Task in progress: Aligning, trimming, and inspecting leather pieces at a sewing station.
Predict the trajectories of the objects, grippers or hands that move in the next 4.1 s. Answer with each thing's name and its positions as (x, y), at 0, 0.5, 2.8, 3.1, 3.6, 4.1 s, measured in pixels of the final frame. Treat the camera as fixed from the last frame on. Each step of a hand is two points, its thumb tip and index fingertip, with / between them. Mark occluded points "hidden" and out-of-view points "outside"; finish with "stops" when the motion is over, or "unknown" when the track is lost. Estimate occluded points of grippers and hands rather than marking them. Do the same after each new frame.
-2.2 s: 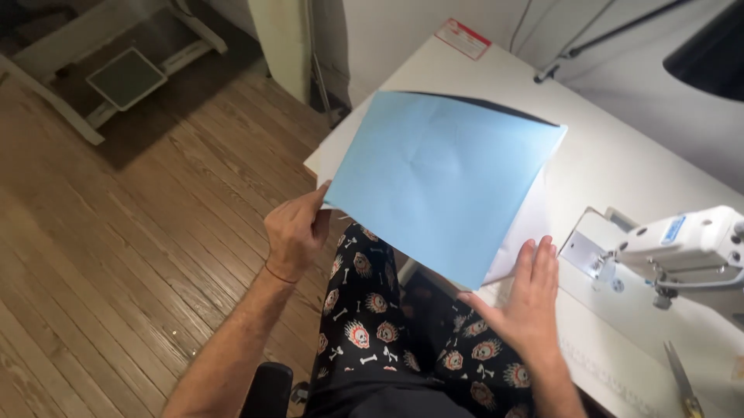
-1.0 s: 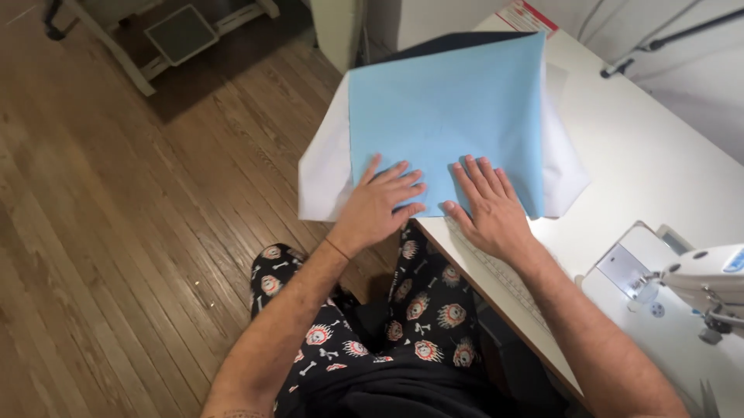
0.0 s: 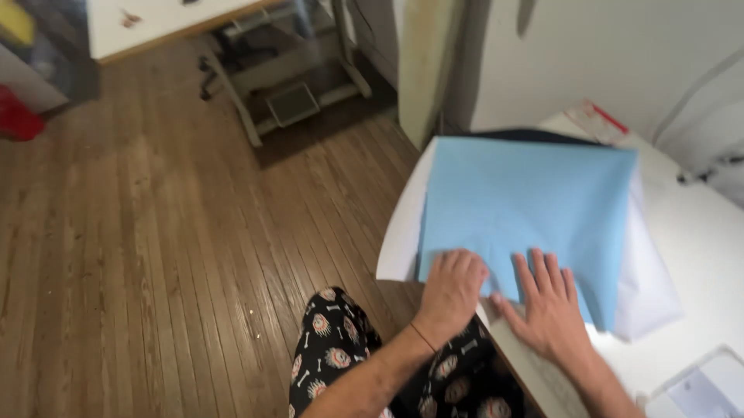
gold-handled scissors: hidden hidden hidden (559, 332) (512, 292) (608, 281)
left hand: (486, 273)/(480, 275) (489, 280)/(490, 253) (480, 264)/(479, 265) (478, 263)/(473, 265) (481, 266)/(472, 269) (439, 222)/(435, 182)
right hand: (495, 298)/(518, 253) (509, 288)/(521, 261) unknown

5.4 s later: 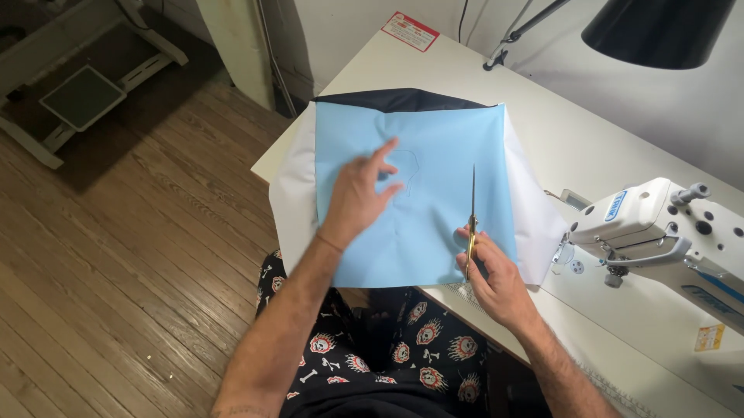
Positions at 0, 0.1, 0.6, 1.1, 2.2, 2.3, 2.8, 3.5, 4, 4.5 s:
blue, white and black sewn leather piece: (413, 192) (413, 192) (413, 192) (413, 192) (420, 190) (419, 192) (418, 200) (326, 368) outside (169, 402)
gold-handled scissors: (472, 223) (473, 221) (470, 222) (471, 222) (479, 259) (555, 337) hidden hidden outside outside
left hand: (399, 184)/(395, 141) (411, 208)/(402, 155) (368, 150)/(369, 137) (257, 136)/(254, 121) (407, 173)/(391, 116) (392, 212)/(384, 163) (325, 291)/(308, 242) (167, 254)/(193, 207) (150, 191)/(133, 90) outside
right hand: (456, 255)/(465, 271) (455, 255)/(464, 269) (452, 256)/(463, 269) (456, 255)/(458, 262) (482, 298)/(489, 303) (579, 378)/(579, 382) unknown

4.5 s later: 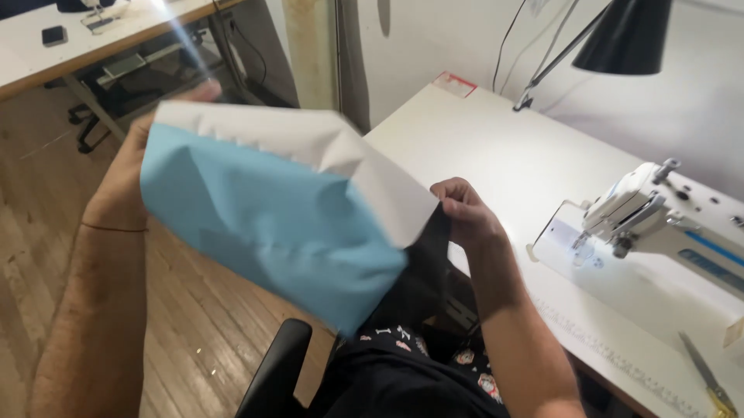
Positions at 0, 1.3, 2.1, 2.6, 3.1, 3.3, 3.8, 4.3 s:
blue, white and black sewn leather piece: (296, 215) (317, 290) (230, 233) (218, 253) (230, 270) (243, 275) (303, 297) (293, 320)
left hand: (214, 147)/(220, 101) (189, 201)/(203, 216) (70, 185)/(48, 164) (61, 184)/(61, 169) (59, 213)/(70, 230) (84, 215)/(96, 236) (189, 298)/(167, 237) (187, 297)/(158, 255)
right hand: (454, 198)/(445, 209) (432, 228)/(425, 232) (389, 225)/(377, 174) (352, 256)/(349, 227) (366, 258)/(371, 242) (376, 262)/(382, 246) (436, 242)/(438, 225) (444, 272)/(444, 258)

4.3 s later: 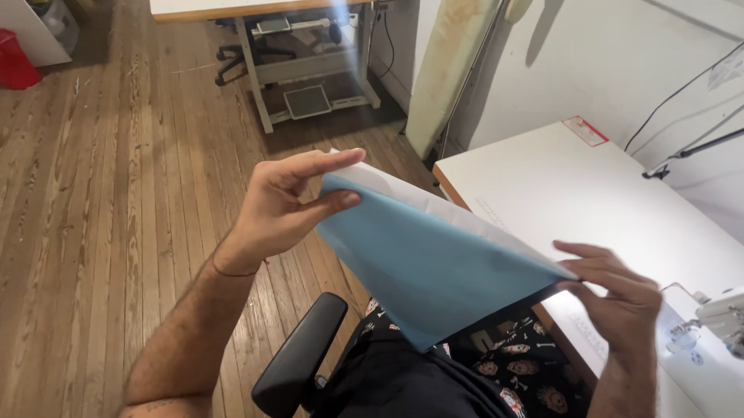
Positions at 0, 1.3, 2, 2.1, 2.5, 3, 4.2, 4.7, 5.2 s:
blue, white and black sewn leather piece: (436, 255) (433, 242) (438, 212) (460, 227) (499, 260) (535, 353) (681, 342) (616, 337) (540, 386)
left hand: (359, 201)/(360, 156) (422, 194)/(433, 172) (423, 129)/(460, 88) (458, 130)/(500, 102) (540, 147)/(573, 131) (635, 277)/(672, 261) outside/(742, 266) (715, 247)/(705, 225) (674, 369)/(657, 353)
right hand: (554, 285)/(561, 272) (471, 261)/(503, 209) (582, 241)/(517, 216) (608, 237)/(523, 197) (594, 281)/(584, 283) outside outside outside (703, 407)/(706, 411)

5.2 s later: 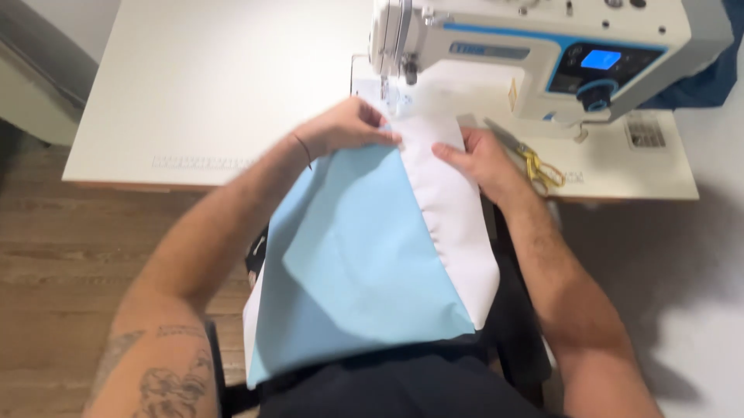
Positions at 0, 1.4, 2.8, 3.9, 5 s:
blue, white and black sewn leather piece: (360, 250) (354, 202) (354, 196) (346, 207) (316, 185)
left hand: (398, 142)/(384, 140) (411, 134)/(397, 133) (402, 87)/(376, 113) (389, 119)/(365, 114) (258, 179)/(213, 160)
right hand: (428, 148)/(432, 145) (483, 153)/(487, 147) (459, 126)/(443, 111) (382, 192)/(382, 143) (383, 195)/(386, 137)

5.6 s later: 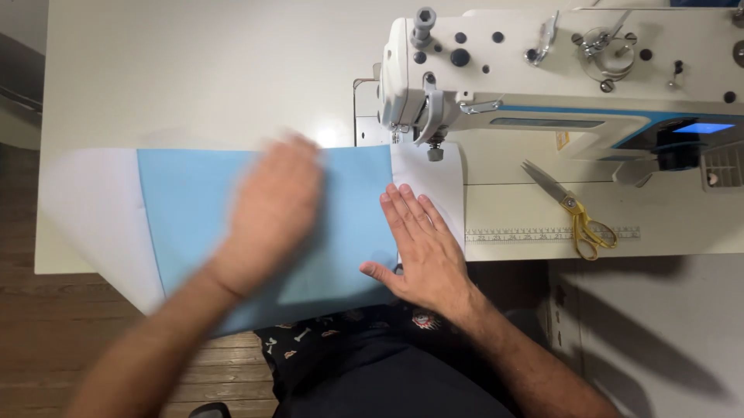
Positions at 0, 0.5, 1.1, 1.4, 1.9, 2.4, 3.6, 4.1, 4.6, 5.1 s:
blue, white and black sewn leather piece: (273, 238) (267, 218) (269, 221) (267, 226) (270, 221) (272, 221) (277, 218) (276, 221) (283, 226) (283, 226)
left hand: (315, 173)/(312, 144) (395, 217)/(400, 163) (399, 214)/(402, 157) (401, 218)/(400, 155) (409, 215)/(406, 147) (411, 212)/(405, 147) (413, 209)/(408, 141) (410, 219)/(373, 128) (386, 243)/(351, 173) (327, 329)/(312, 308)
right hand: (360, 268)/(384, 195) (364, 273)/(390, 195) (408, 198)/(412, 157) (408, 203)/(414, 158) (405, 200)/(413, 152) (409, 197)/(415, 149) (413, 192)/(420, 147) (412, 191)/(423, 147) (432, 217)/(440, 185) (441, 297)/(439, 263)

